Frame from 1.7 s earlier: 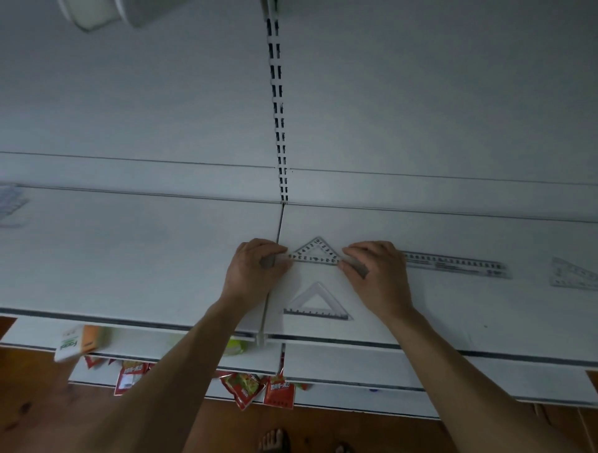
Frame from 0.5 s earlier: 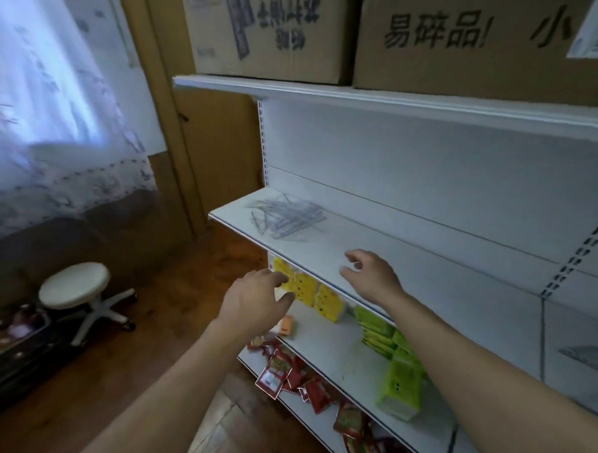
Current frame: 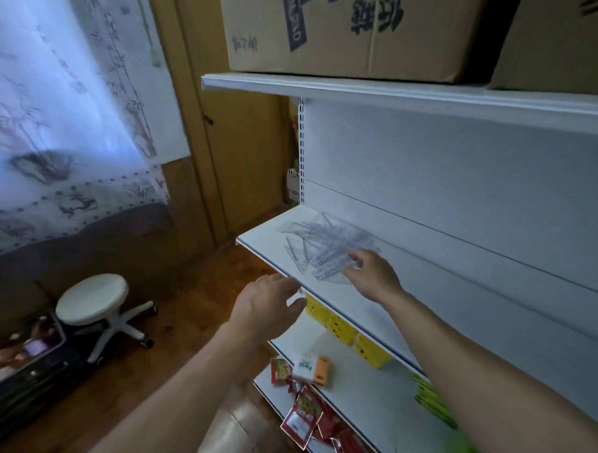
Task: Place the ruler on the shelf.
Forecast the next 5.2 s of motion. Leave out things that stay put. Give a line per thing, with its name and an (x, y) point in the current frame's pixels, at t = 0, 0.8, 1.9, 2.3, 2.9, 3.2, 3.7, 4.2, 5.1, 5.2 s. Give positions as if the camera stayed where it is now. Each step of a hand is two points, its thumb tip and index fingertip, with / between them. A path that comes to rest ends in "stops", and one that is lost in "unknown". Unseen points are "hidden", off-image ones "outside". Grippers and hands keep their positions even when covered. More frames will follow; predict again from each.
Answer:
clear straight ruler: hidden (310, 224) (314, 202) (319, 203) (324, 209) (334, 218) (413, 298) outside hidden hidden
left hand: (308, 294)/(303, 282) (302, 227)/(304, 222) (310, 193)/(317, 207) (302, 198)/(308, 201) (300, 206)/(306, 209) (314, 204)/(320, 205) (420, 304)/(428, 302) outside outside outside
right hand: (343, 264)/(347, 251) (331, 240)/(333, 239) (323, 210)/(324, 207) (333, 206)/(360, 199) (347, 219)/(349, 225) (360, 226)/(371, 223) (457, 297)/(487, 293) outside unknown

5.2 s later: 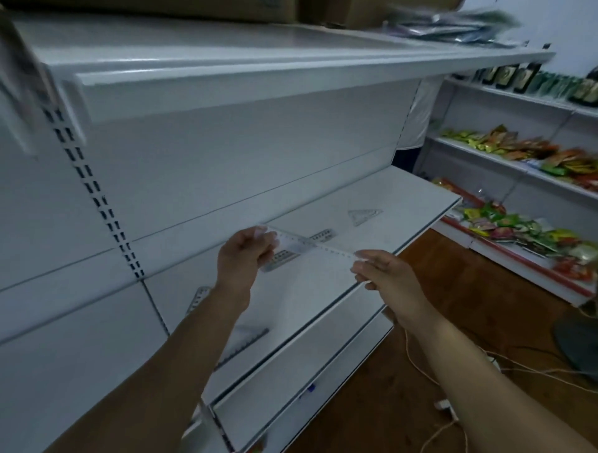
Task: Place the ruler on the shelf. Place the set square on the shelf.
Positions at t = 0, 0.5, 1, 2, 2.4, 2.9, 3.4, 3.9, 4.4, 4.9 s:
clear straight ruler: (313, 249) (294, 226) (302, 228) (302, 245) (303, 245) (304, 244) (295, 251) stops
left hand: (273, 236)/(269, 231) (254, 233)/(248, 231) (271, 242)/(273, 235) (279, 264)/(269, 251) (278, 262)/(275, 252) (286, 260)/(273, 246) (267, 268)/(253, 263) outside unknown
right hand: (355, 263)/(355, 254) (325, 230)/(318, 216) (329, 225)/(321, 214) (327, 237)/(316, 229) (327, 235)/(316, 232) (328, 234)/(317, 229) (285, 237)/(275, 235) (92, 426)/(76, 407) unknown

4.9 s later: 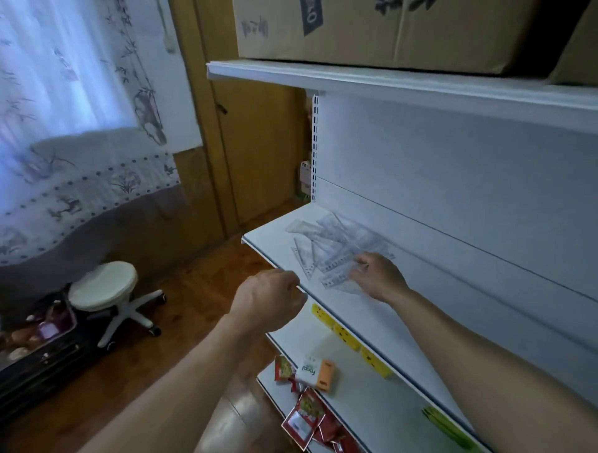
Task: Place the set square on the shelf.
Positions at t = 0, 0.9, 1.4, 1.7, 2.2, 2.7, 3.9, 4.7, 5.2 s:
clear narrow set square: hidden (327, 227) (342, 202) (337, 197) (336, 206) (398, 249) hidden hidden hidden
left hand: (309, 288)/(301, 279) (309, 218)/(311, 215) (310, 215)/(315, 215) (316, 198)/(323, 202) (328, 204)/(336, 203) (383, 244)/(389, 242) unknown
right hand: (348, 269)/(352, 257) (332, 228)/(332, 226) (348, 204)/(349, 193) (341, 203)/(333, 196) (337, 211)/(329, 202) (409, 272)/(399, 270) unknown

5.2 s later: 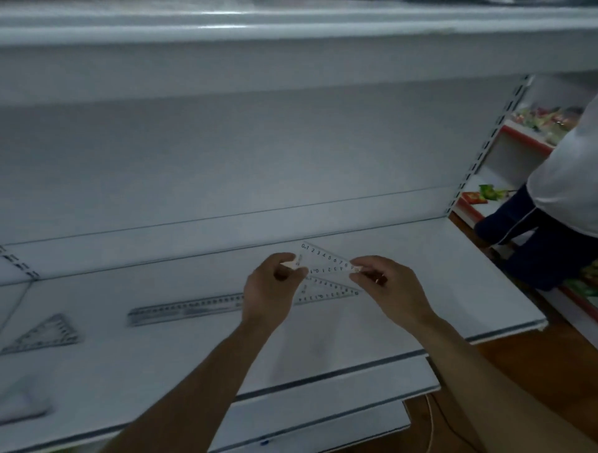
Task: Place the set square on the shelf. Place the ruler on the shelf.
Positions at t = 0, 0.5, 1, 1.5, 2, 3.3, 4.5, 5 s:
clear narrow set square: (321, 262) (322, 281) (323, 289) (322, 288) (323, 288) hidden hidden hidden
left hand: (303, 265)/(297, 256) (309, 293)/(295, 270) (306, 295)/(293, 279) (305, 297)/(296, 284) (307, 299)/(298, 284) outside outside outside
right hand: (352, 275)/(350, 266) (353, 286)/(351, 281) (353, 291)/(350, 282) (353, 290)/(351, 286) (353, 292)/(353, 284) outside outside outside

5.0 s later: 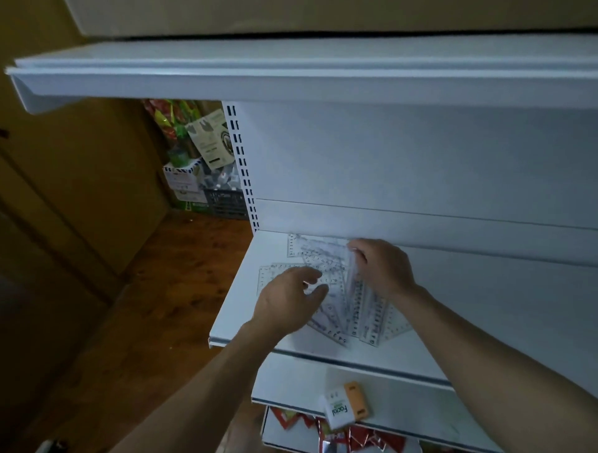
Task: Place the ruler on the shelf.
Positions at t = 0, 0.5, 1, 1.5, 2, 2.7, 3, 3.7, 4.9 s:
clear flexible ruler: (325, 247) (315, 242) (331, 232) (320, 230) (337, 260) outside outside outside outside
left hand: (327, 281)/(321, 268) (313, 244)/(310, 233) (310, 234)/(321, 214) (291, 243)/(268, 211) (299, 250)/(292, 243) outside outside outside outside
right hand: (359, 248)/(349, 246) (341, 261)/(333, 250) (360, 217)/(332, 237) (359, 246)/(352, 248) (383, 274)/(378, 272) outside outside outside outside

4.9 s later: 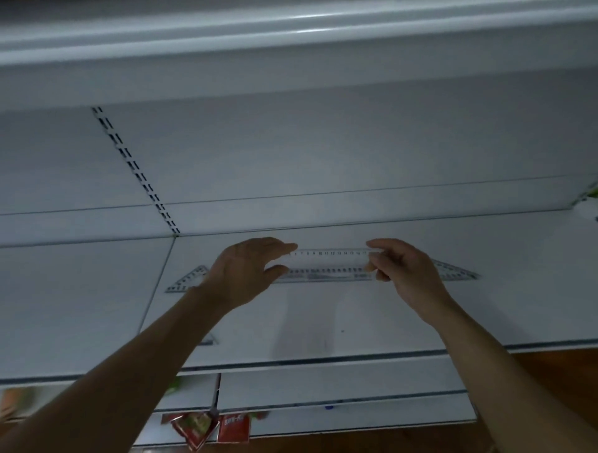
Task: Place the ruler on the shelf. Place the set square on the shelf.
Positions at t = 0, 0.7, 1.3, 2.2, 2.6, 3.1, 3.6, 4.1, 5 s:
clear flexible ruler: (329, 258) (328, 314) (329, 316) (292, 318) (292, 318) hidden hidden hidden hidden
left hand: (286, 266)/(290, 247) (289, 321)/(299, 311) (292, 330)/(299, 312) (186, 344)/(195, 326) outside outside outside outside outside
right hand: (372, 254)/(366, 245) (363, 319)/(356, 308) (364, 319)/(355, 311) (279, 306)/(278, 292) outside outside outside outside outside

